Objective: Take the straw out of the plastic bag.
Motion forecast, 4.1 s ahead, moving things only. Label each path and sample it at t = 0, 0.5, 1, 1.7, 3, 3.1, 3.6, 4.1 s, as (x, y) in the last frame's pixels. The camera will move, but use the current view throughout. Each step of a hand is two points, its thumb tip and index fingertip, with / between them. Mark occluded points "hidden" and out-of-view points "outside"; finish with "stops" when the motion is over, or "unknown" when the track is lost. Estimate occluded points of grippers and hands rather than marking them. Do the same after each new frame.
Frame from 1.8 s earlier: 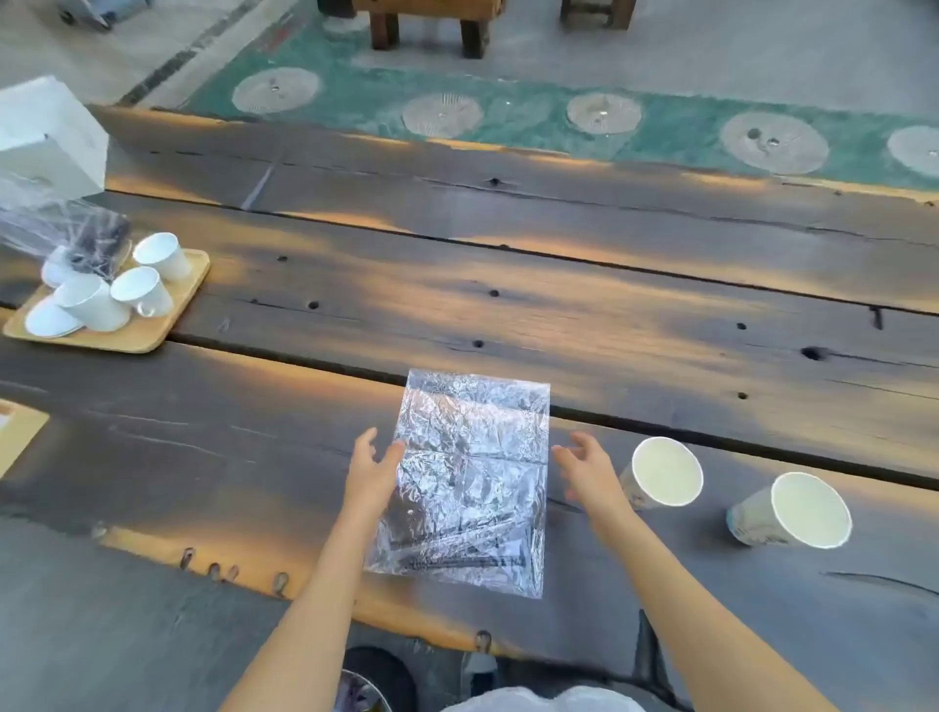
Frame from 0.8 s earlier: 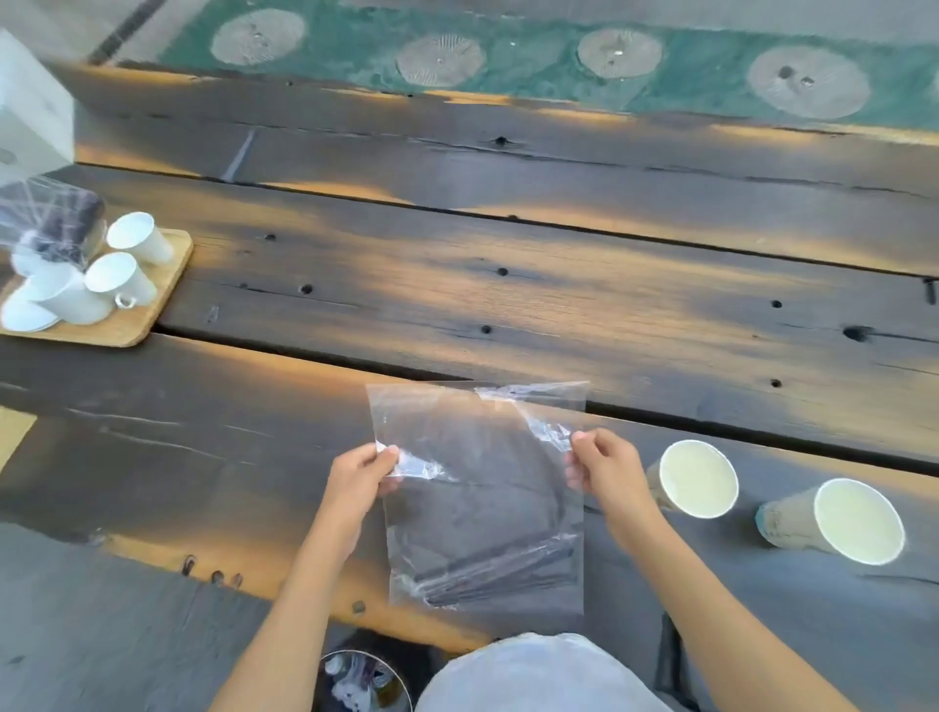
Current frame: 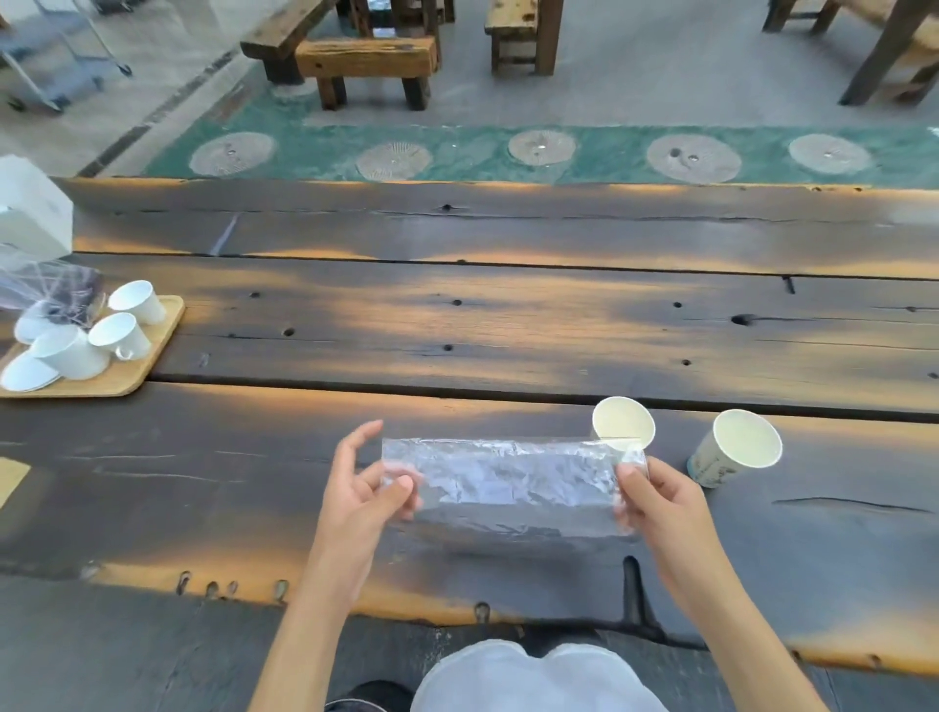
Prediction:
clear plastic bag: (511, 496) (534, 509) (530, 499) (519, 509) (540, 482) (533, 449) (523, 321) (532, 427)
bunch of black straws: hidden hidden hidden (550, 575) (569, 572) (567, 555) (484, 454) (401, 472)
bunch of wrapped brown straws: hidden hidden hidden (550, 571) (569, 568) (567, 550) (487, 450) (401, 467)
left hand: (409, 475)/(390, 429) (417, 472)/(423, 465) (413, 475)/(416, 467) (382, 450)/(402, 440) (423, 399)/(416, 368) (400, 412)/(367, 374) (472, 422)/(509, 427) (423, 457)/(424, 454)
right hand: (619, 466)/(632, 503) (643, 463)/(648, 492) (638, 461)/(629, 480) (617, 452)/(616, 478) (610, 412)/(605, 441) (616, 387)/(608, 415) (692, 341)/(682, 349) (729, 378)/(726, 331)

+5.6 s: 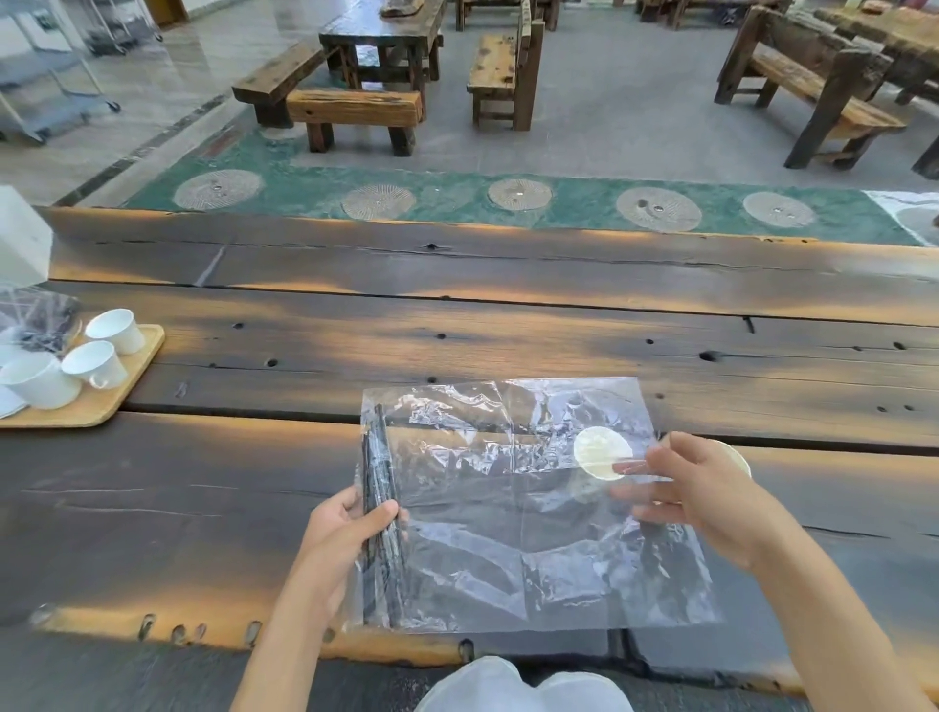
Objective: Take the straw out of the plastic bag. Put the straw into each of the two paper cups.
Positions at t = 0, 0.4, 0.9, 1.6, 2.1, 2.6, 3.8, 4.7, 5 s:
clear plastic bag: (525, 506) (542, 518) (583, 534) (552, 555) (554, 548) (522, 525) (387, 481) (351, 479) (352, 474)
bunch of black straws: (381, 514) (393, 506) (434, 516) (432, 543) (447, 533) (490, 481) (542, 424) (492, 518) (490, 519)
bunch of wrapped brown straws: (384, 511) (398, 502) (446, 510) (436, 533) (451, 523) (498, 476) (554, 422) (498, 511) (492, 514)
left hand: (398, 502)/(395, 493) (399, 496)/(410, 486) (445, 501)/(457, 486) (434, 505)/(434, 503) (423, 496)/(425, 497) (375, 499)/(380, 501) (328, 565)/(329, 567) (333, 588)/(339, 596) (355, 561)/(357, 547)
right hand: (640, 454)/(650, 470) (634, 483)/(585, 469) (479, 502)/(477, 464) (420, 510)/(434, 528) (437, 502)/(438, 509) (481, 468)/(489, 473) (543, 413)/(548, 414) (486, 497)/(491, 497) (485, 506)/(491, 507)

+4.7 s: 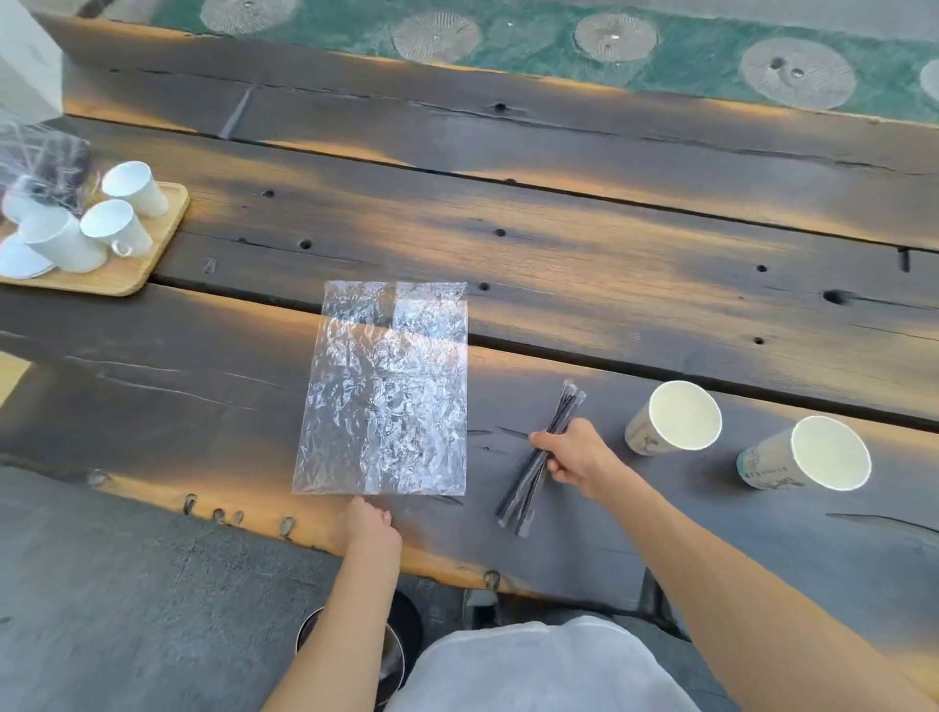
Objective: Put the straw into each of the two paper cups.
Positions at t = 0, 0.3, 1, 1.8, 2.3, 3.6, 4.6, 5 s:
bunch of black straws: (537, 462) (532, 459) (512, 460) (517, 456) (524, 451) (521, 450) (571, 423) (601, 440)
left hand: (364, 502)/(369, 505) (386, 483)/(389, 469) (496, 442)/(484, 443) (520, 448)/(506, 449) (520, 459)/(513, 458) (521, 435)/(512, 452) (590, 428)/(582, 458) (602, 428)/(600, 470)
right hand: (533, 438)/(539, 440) (529, 444)/(535, 445) (592, 483)/(581, 488) (553, 437)/(552, 438) (551, 445)/(557, 450) (544, 436)/(553, 450) (568, 404)/(567, 421) (614, 409)/(618, 419)

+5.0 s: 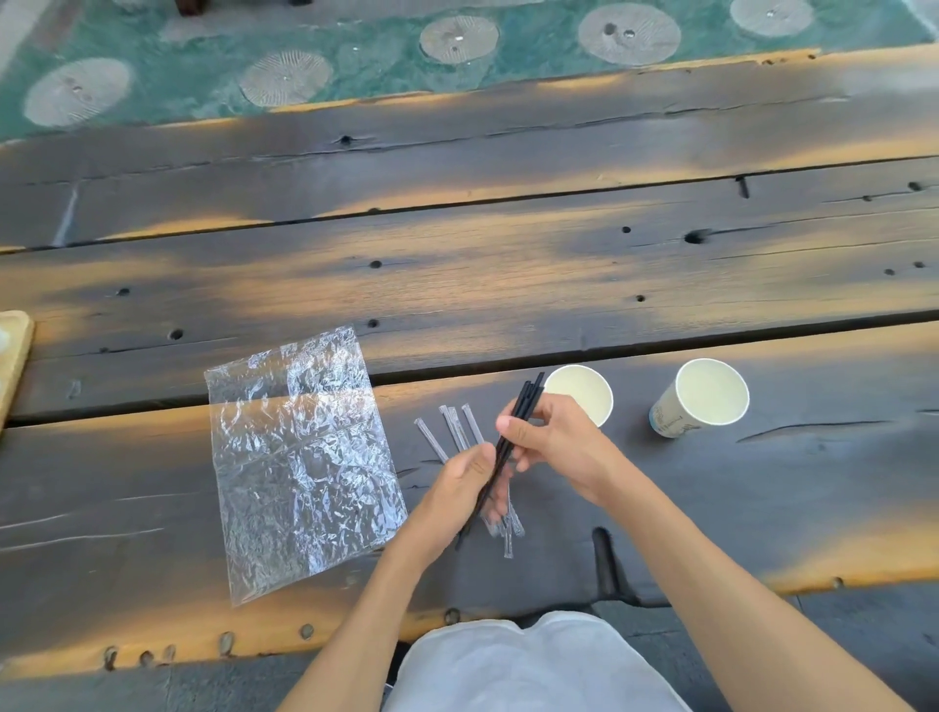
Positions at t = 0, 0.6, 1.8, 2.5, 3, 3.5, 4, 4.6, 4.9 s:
bunch of black straws: (502, 452) (615, 389) (594, 389) stops
bunch of wrapped brown straws: (481, 473) (481, 473) (485, 474) (478, 461) (497, 436) (699, 424) (817, 393) (729, 383) (729, 383)
left hand: (493, 443)/(509, 482) (441, 477)/(457, 492) (463, 461)/(475, 449) (464, 476)/(482, 489) (470, 471)/(488, 481) (518, 462)/(504, 440) (511, 498)/(493, 423) (505, 479)/(485, 421) (410, 477)/(385, 441)
right hand: (497, 422)/(502, 431) (618, 369)/(615, 379) (490, 460)/(481, 459) (471, 440)/(478, 452) (496, 421)/(494, 427) (712, 407)/(710, 412) (827, 380)/(823, 379) (775, 377)/(801, 359) (658, 350)/(643, 340)

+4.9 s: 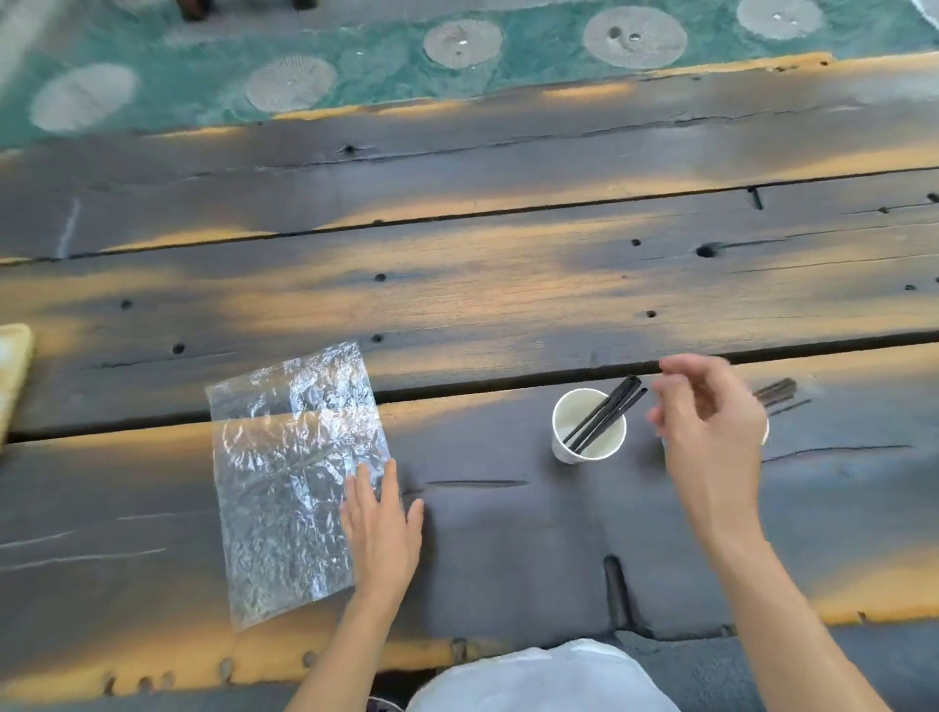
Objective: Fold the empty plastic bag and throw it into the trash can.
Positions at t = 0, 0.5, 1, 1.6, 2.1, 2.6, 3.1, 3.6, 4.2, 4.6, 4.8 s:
clear plastic bag: (301, 479) (391, 487) (406, 482) (413, 483) (417, 493) (426, 531) stops
left hand: (415, 501)/(389, 463) (469, 564)/(449, 525) (349, 511)/(335, 491) (320, 438)/(316, 437) (321, 490)/(322, 482) (317, 562)/(319, 544) (338, 602)/(334, 595) (351, 621)/(337, 599) (365, 629)/(352, 610) (355, 618)/(345, 605) (351, 619)/(339, 601)
right hand: (676, 382)/(660, 371) (501, 540)/(509, 544) (510, 477)/(506, 475) (462, 375)/(464, 374) (472, 401)/(462, 398) (509, 493)/(507, 496) (536, 528)/(533, 506) (544, 542)/(533, 521) (529, 552)/(533, 549) (539, 546)/(536, 554) (534, 534)/(530, 537)

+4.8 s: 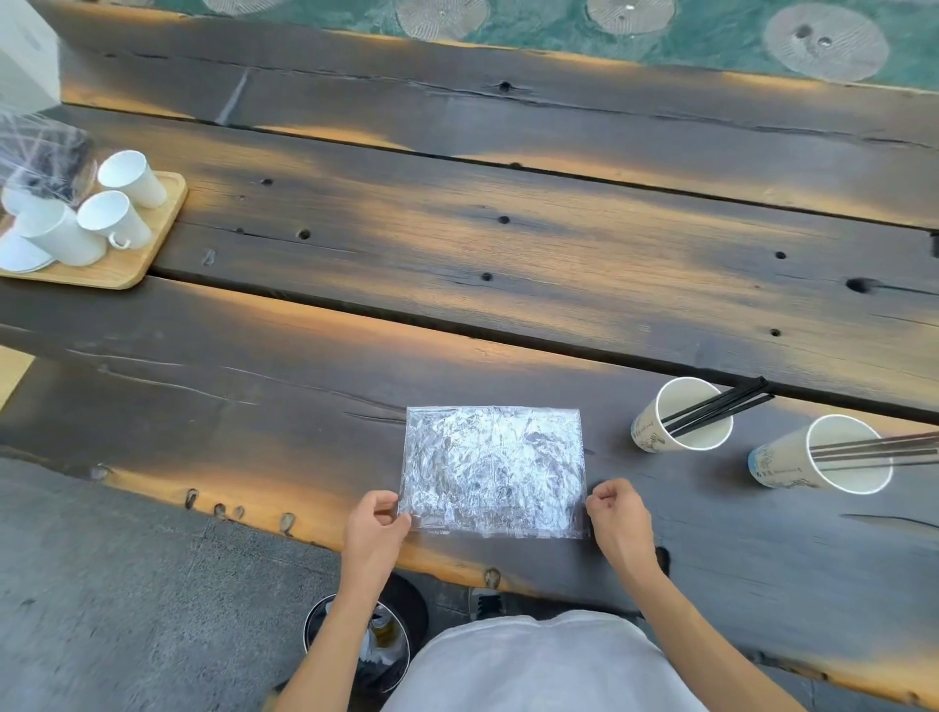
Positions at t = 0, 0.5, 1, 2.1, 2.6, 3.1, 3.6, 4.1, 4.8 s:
clear plastic bag: (494, 471) (493, 469) (479, 449) (496, 468) (474, 470) (491, 468) (510, 453) (513, 450) (517, 489)
left hand: (408, 516)/(400, 497) (437, 518)/(444, 504) (472, 507)/(484, 455) (467, 435)/(469, 438) (421, 437)/(427, 440) (415, 457)/(410, 468) (430, 451)/(430, 454) (424, 447)/(430, 448) (432, 448)/(421, 447)
right hand: (594, 501)/(591, 503) (553, 514)/(538, 511) (562, 473)/(543, 456) (562, 450)/(558, 469) (519, 438)/(532, 457) (549, 436)/(558, 449) (568, 426)/(575, 433) (575, 425)/(580, 431) (579, 428)/(595, 425)

